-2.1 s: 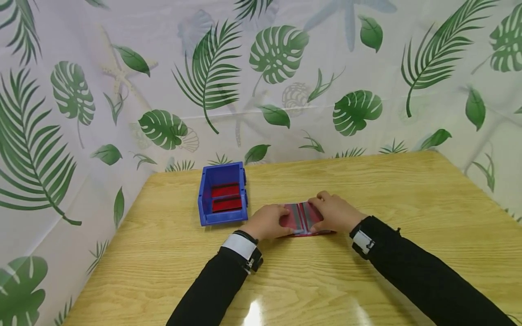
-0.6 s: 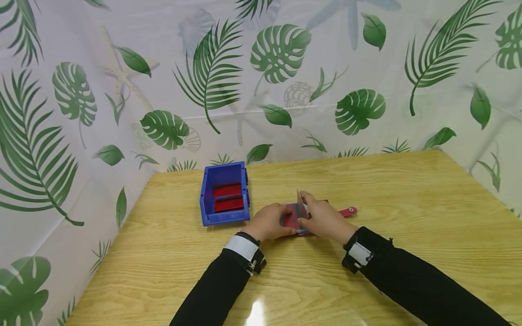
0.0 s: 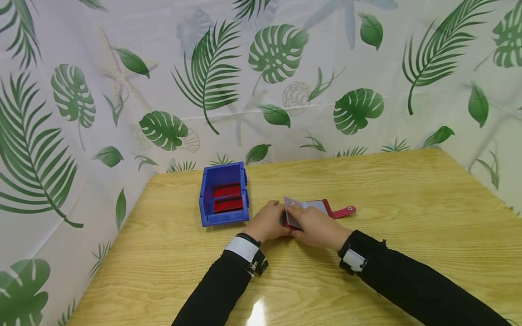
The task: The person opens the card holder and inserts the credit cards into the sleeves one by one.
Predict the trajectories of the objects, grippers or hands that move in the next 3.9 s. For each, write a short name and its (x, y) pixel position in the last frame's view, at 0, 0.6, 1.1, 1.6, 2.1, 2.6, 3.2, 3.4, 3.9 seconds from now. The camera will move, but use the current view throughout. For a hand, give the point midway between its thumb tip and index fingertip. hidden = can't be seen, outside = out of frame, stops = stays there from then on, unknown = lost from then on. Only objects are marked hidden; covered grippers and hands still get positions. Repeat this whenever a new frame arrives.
red VIP credit card: (228, 206) (228, 206) (228, 206) (237, 204) (238, 203) (237, 200) (234, 190) (232, 178) (273, 187)
left hand: (298, 215) (299, 219) (250, 178) (245, 201) (247, 202) (247, 196) (244, 189) (242, 174) (276, 177)

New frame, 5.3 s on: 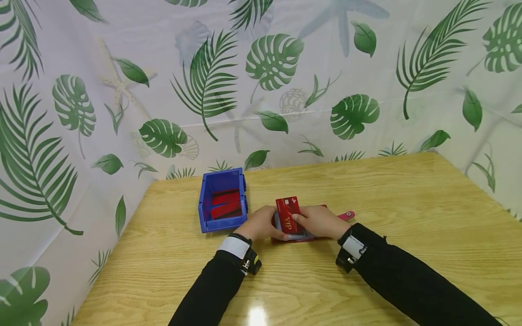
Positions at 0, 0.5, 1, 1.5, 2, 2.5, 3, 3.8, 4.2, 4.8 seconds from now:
red VIP credit card: (289, 215) (308, 210) (313, 212) (309, 217) (306, 221) (297, 221) (296, 222) (292, 222) stops
right hand: (298, 211) (314, 206) (320, 207) (313, 211) (312, 210) (305, 214) (309, 207) (304, 212) (309, 208) (329, 217)

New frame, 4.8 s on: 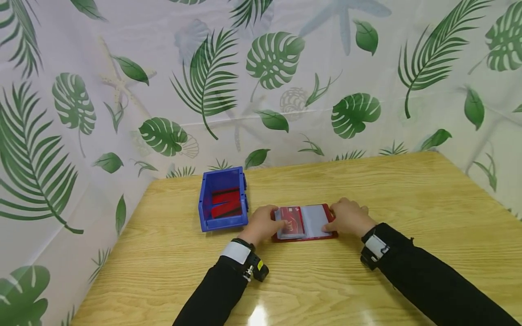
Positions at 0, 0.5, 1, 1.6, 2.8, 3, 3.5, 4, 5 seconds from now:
red card holder with clear sleeves: (304, 223) (304, 224) (300, 225) (295, 228) stops
left hand: (290, 211) (280, 204) (288, 199) (301, 217) (295, 218) (295, 217) (295, 218) (296, 220) (296, 222)
right hand: (329, 216) (325, 217) (321, 221) (310, 224) (299, 217) stops

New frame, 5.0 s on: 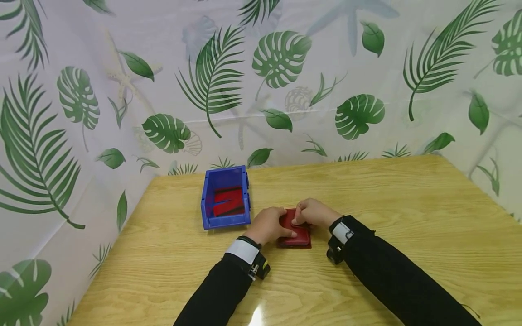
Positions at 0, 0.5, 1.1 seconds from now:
red card holder with clear sleeves: (295, 228) (296, 228) (303, 218)
left hand: (299, 222) (300, 218) (309, 212)
right hand: (301, 216) (305, 213) (312, 218)

